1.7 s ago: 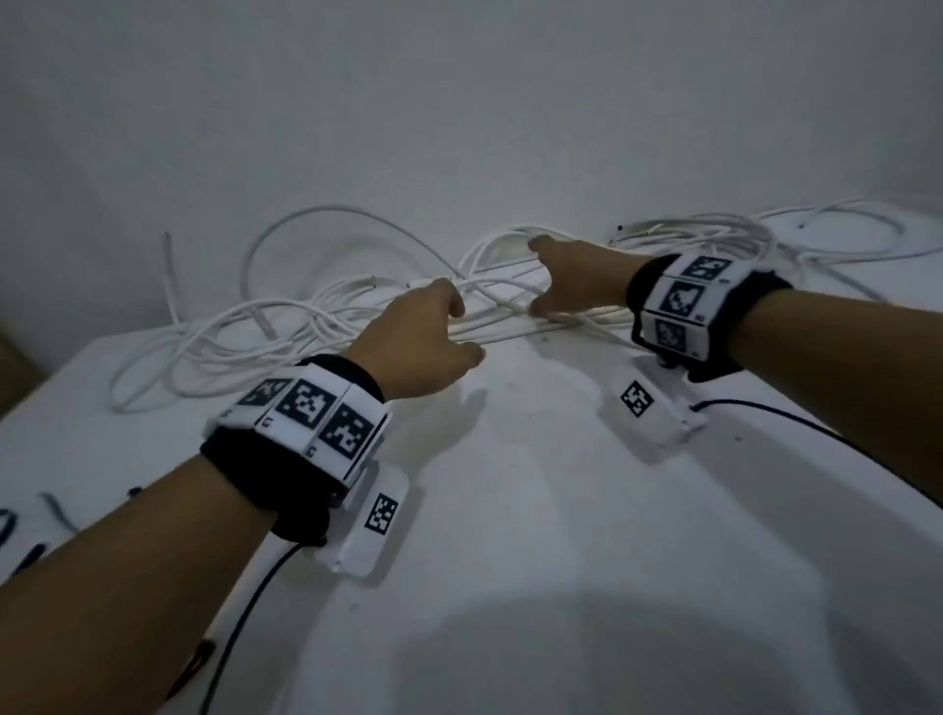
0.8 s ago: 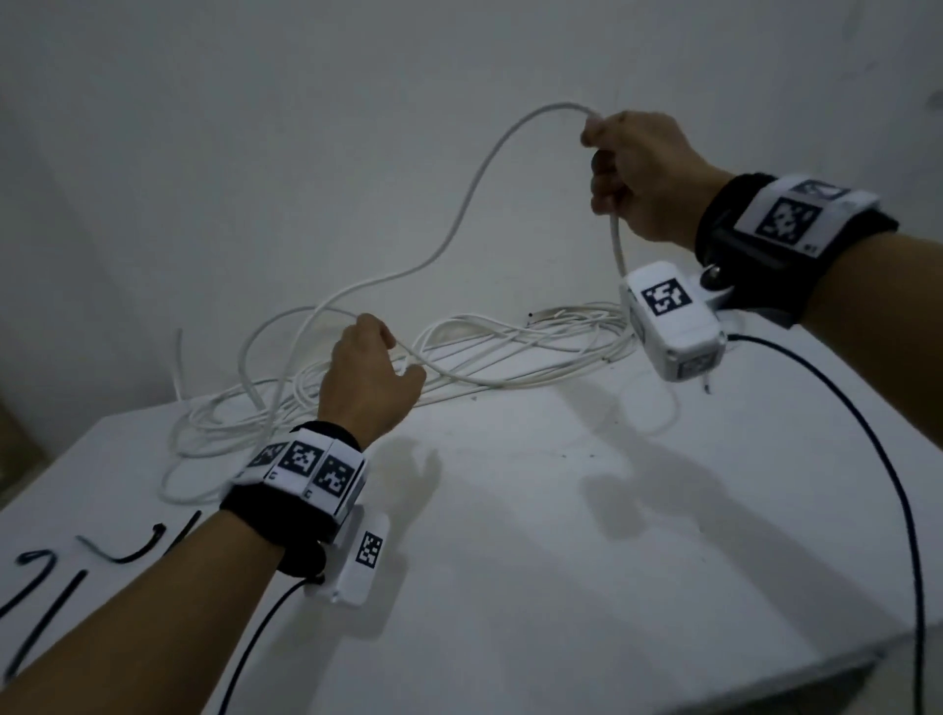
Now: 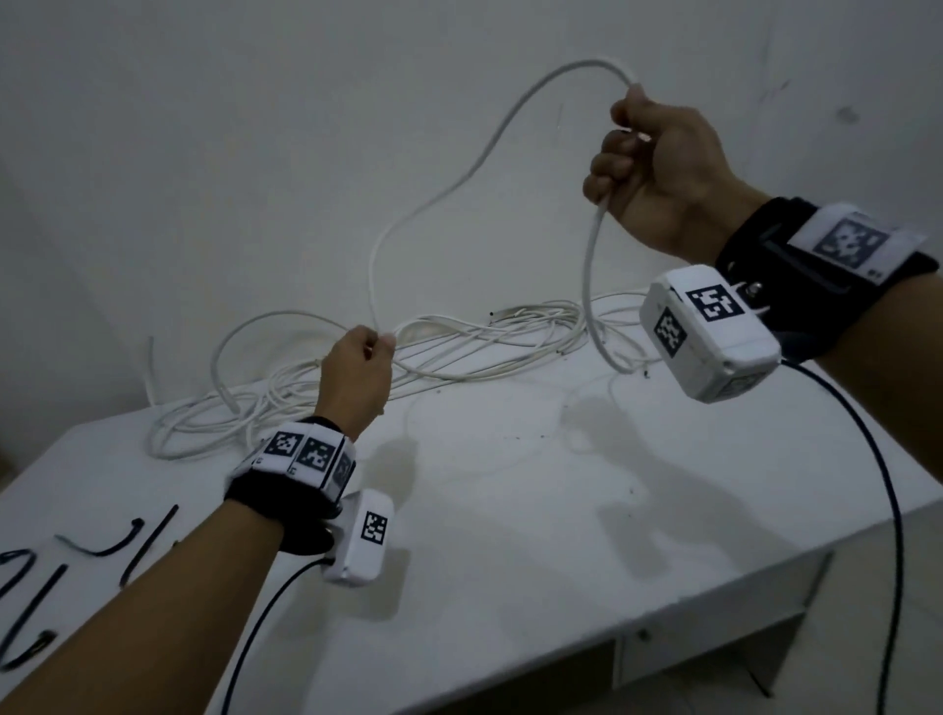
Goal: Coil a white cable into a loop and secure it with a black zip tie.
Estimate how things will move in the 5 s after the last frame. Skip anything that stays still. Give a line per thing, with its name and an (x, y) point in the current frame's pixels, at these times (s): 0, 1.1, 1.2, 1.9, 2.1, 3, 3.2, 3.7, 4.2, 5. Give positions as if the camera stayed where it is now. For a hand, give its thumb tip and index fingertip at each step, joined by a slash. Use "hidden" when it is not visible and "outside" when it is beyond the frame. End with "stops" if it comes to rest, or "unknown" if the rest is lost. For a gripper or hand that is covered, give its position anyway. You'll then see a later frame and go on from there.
white cable: (479, 165) (499, 339) (507, 327) (494, 301) (524, 308) (517, 372) (492, 391) (420, 443) (390, 444) (386, 444)
left hand: (388, 330)/(387, 356) (450, 308)/(449, 314) (425, 308)/(429, 305) (454, 260)/(449, 261) (522, 287)/(507, 300) (403, 323)/(420, 357) (393, 331)/(428, 358) (377, 357)/(379, 381) (335, 367)/(344, 388) (342, 357)/(359, 379)
right hand: (625, 93)/(622, 118) (570, 358)/(555, 352) (573, 407)/(556, 371) (542, 312)/(550, 332) (532, 296)/(574, 299) (602, 330)/(597, 348) (527, 405)/(520, 424) (423, 347)/(419, 317) (385, 367)/(403, 362) (395, 363)/(414, 372)

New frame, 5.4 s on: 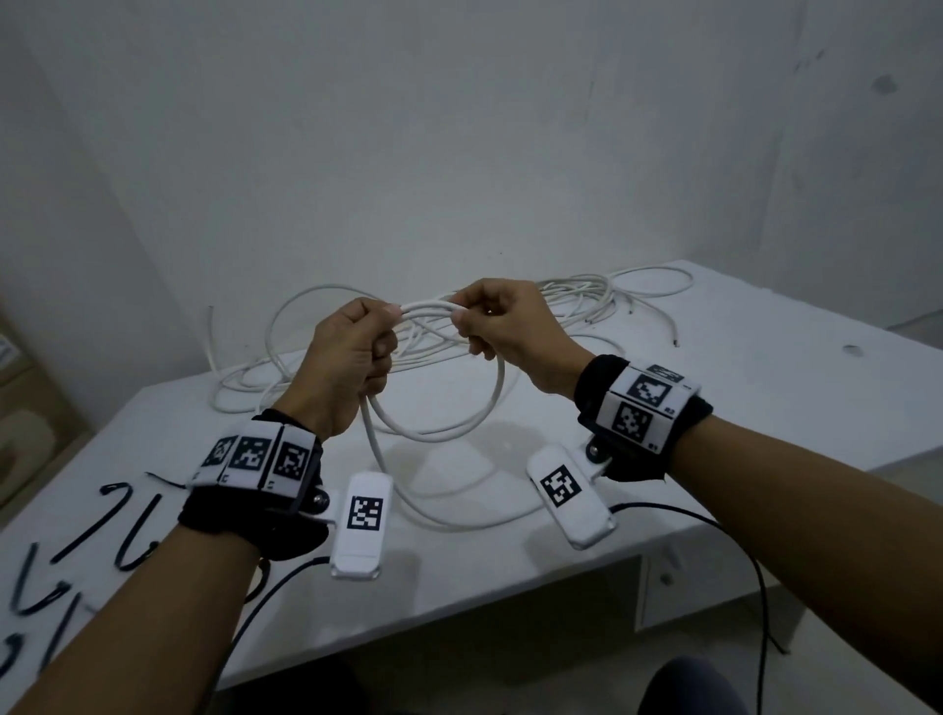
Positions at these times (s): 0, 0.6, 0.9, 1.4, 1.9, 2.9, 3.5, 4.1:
white cable: (438, 380) (434, 382) (450, 380) (487, 378) (545, 400) (562, 354) (535, 310) (525, 329)
left hand: (396, 309)/(387, 323) (388, 310)/(381, 321) (400, 309)/(396, 319) (430, 307)/(427, 315) (507, 326)/(496, 340) (514, 267)/(510, 288) (472, 232)/(483, 270) (466, 243)/(473, 282)
right hand: (455, 315)/(452, 312) (548, 441)/(585, 438) (584, 428)/(622, 414) (650, 441)/(659, 445) (600, 285)/(595, 290) (529, 260)/(528, 272) (582, 205)/(567, 252) (538, 240)/(528, 232)

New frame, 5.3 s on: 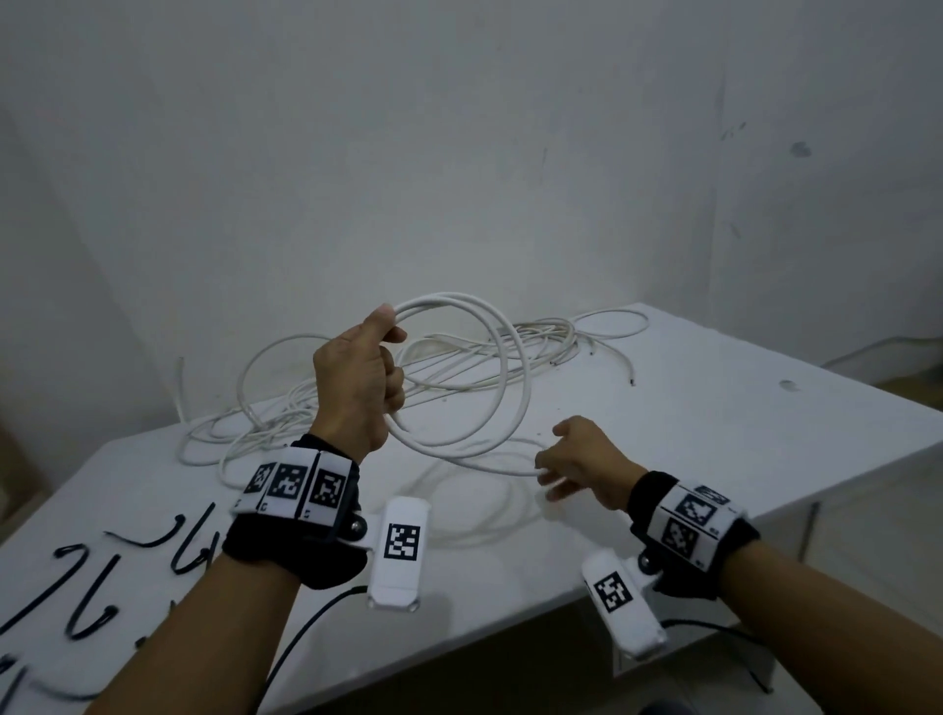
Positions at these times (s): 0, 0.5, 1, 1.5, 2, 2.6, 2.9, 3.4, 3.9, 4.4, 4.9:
white cable: (460, 376) (468, 405) (490, 402) (504, 401) (500, 383) (487, 394) (490, 387) (458, 347) (426, 361) (489, 403) (504, 404)
left hand: (390, 309)/(396, 339) (417, 322)/(423, 354) (448, 315)/(449, 356) (467, 317)/(450, 344) (448, 306)/(449, 338) (455, 312)/(449, 336) (445, 298)/(461, 332) (380, 274)/(396, 320) (343, 297)/(358, 341) (440, 316)/(437, 364) (476, 309)/(471, 360)
right hand: (535, 461)/(550, 435) (517, 369)/(496, 342) (492, 317)/(489, 325) (503, 324)/(503, 329) (532, 328)/(536, 345) (490, 313)/(483, 292) (481, 305)/(487, 316) (491, 419)/(481, 481) (501, 398)/(500, 384) (562, 310)/(541, 305) (512, 318)/(507, 346)

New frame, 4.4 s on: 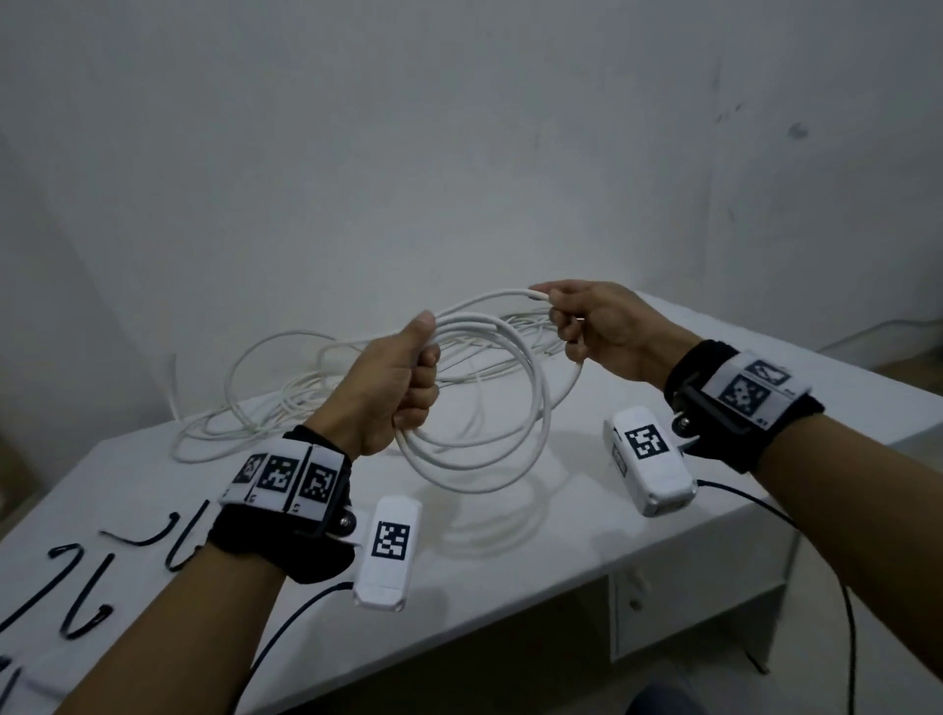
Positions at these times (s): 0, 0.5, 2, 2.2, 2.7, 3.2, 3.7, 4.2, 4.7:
white cable: (479, 395) (494, 396) (489, 381) (481, 359) (475, 365) (465, 362) (460, 365) (482, 390) (472, 400)
left hand: (427, 308)/(424, 357) (463, 300)/(458, 352) (440, 300)/(450, 334) (415, 296)/(429, 327) (419, 303)/(436, 342) (407, 295)/(410, 334) (392, 297)/(400, 339) (418, 310)/(422, 353) (424, 313)/(423, 357)
right hand: (552, 300)/(530, 295) (500, 309)/(496, 337) (505, 305)/(495, 321) (539, 314)/(507, 331) (537, 306)/(529, 355) (554, 351)/(523, 381) (510, 408)/(481, 432) (563, 394)/(557, 388) (600, 318)/(582, 321)

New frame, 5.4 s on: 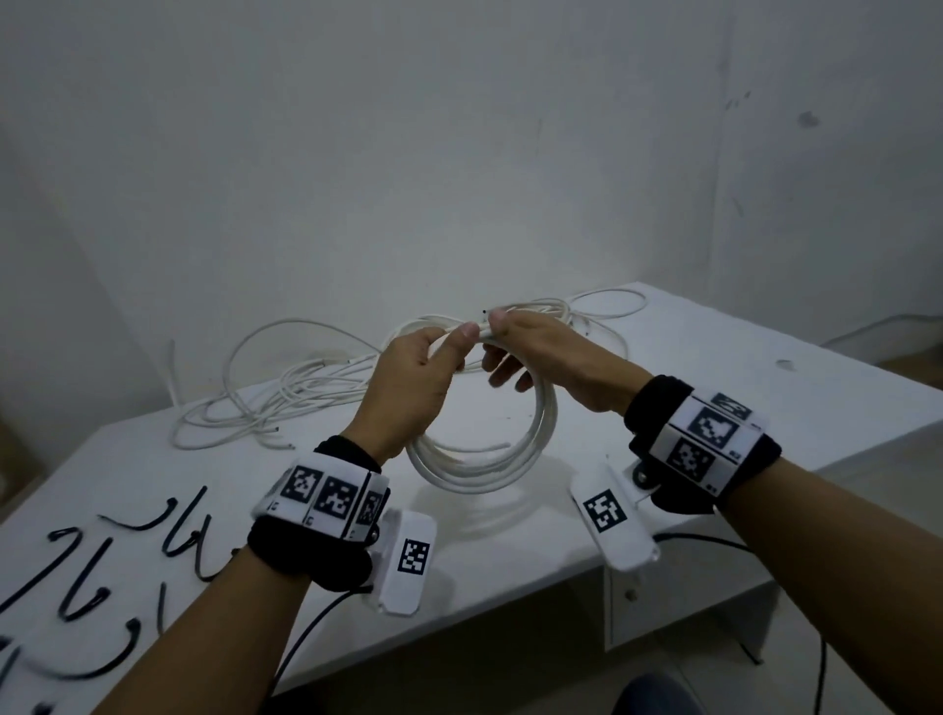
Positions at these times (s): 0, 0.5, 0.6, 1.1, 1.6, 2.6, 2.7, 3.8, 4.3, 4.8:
white cable: (480, 408) (486, 401) (481, 407) (475, 421) (469, 420) (448, 393) (441, 399) (434, 426) (427, 429) (396, 446)
left hand: (471, 318)/(464, 363) (465, 325)/(438, 344) (462, 320)/(416, 324) (467, 325)/(449, 334) (474, 341)/(465, 371) (347, 340)/(418, 380) (347, 350)/(420, 389) (404, 446)/(407, 444) (395, 405)/(399, 421) (363, 400)/(343, 428)
right hand: (483, 308)/(480, 349) (468, 304)/(479, 335) (470, 309)/(477, 341) (455, 300)/(473, 367) (443, 298)/(476, 366) (450, 306)/(481, 343) (444, 314)/(469, 346) (427, 352)/(478, 385) (443, 340)/(478, 382) (406, 379)/(444, 404)

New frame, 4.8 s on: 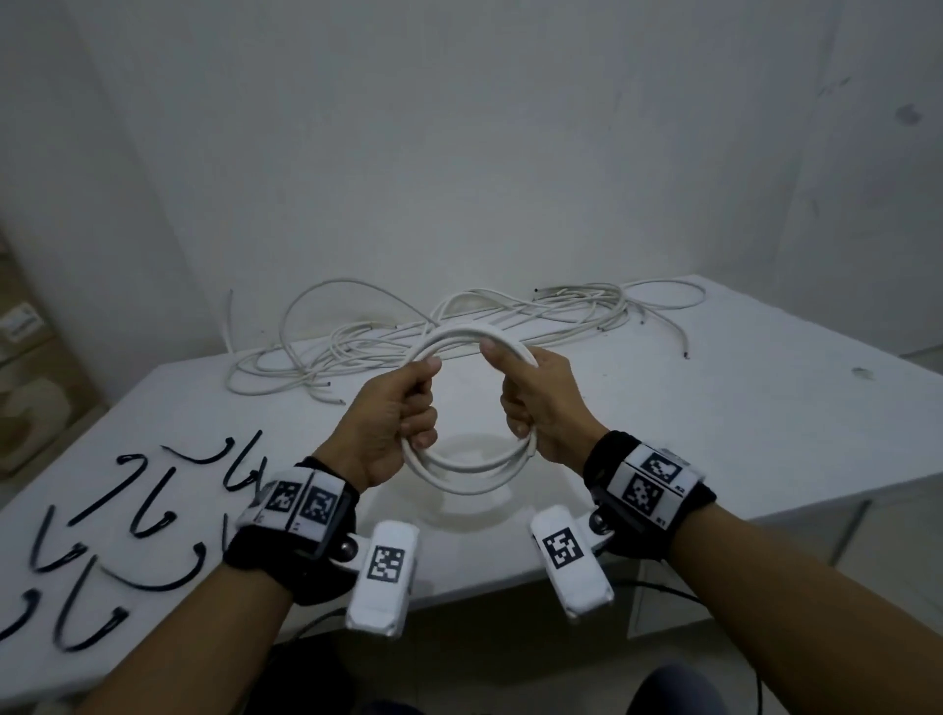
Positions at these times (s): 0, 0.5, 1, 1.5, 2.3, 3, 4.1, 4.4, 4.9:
white cable: (469, 408) (449, 398) (455, 396) (451, 419) (443, 441) (420, 444) (219, 488) (186, 496) (280, 462)
black zip tie: (259, 481) (259, 481) (259, 481) (259, 481) (259, 481) (259, 481) (259, 481) (252, 508) (382, 454)
left hand: (439, 359)/(419, 384) (411, 356)/(394, 379) (420, 353)/(400, 385) (421, 383)/(387, 407) (421, 395)/(430, 395) (411, 389)/(392, 411) (211, 399)/(190, 430) (172, 403)/(141, 432) (268, 375)/(265, 402)
right hand: (484, 342)/(521, 371) (467, 346)/(489, 371) (502, 328)/(507, 383) (454, 368)/(481, 377) (445, 381)/(466, 391) (425, 382)/(448, 404) (329, 385)/(312, 420) (298, 501)/(289, 503) (399, 443)/(400, 449)

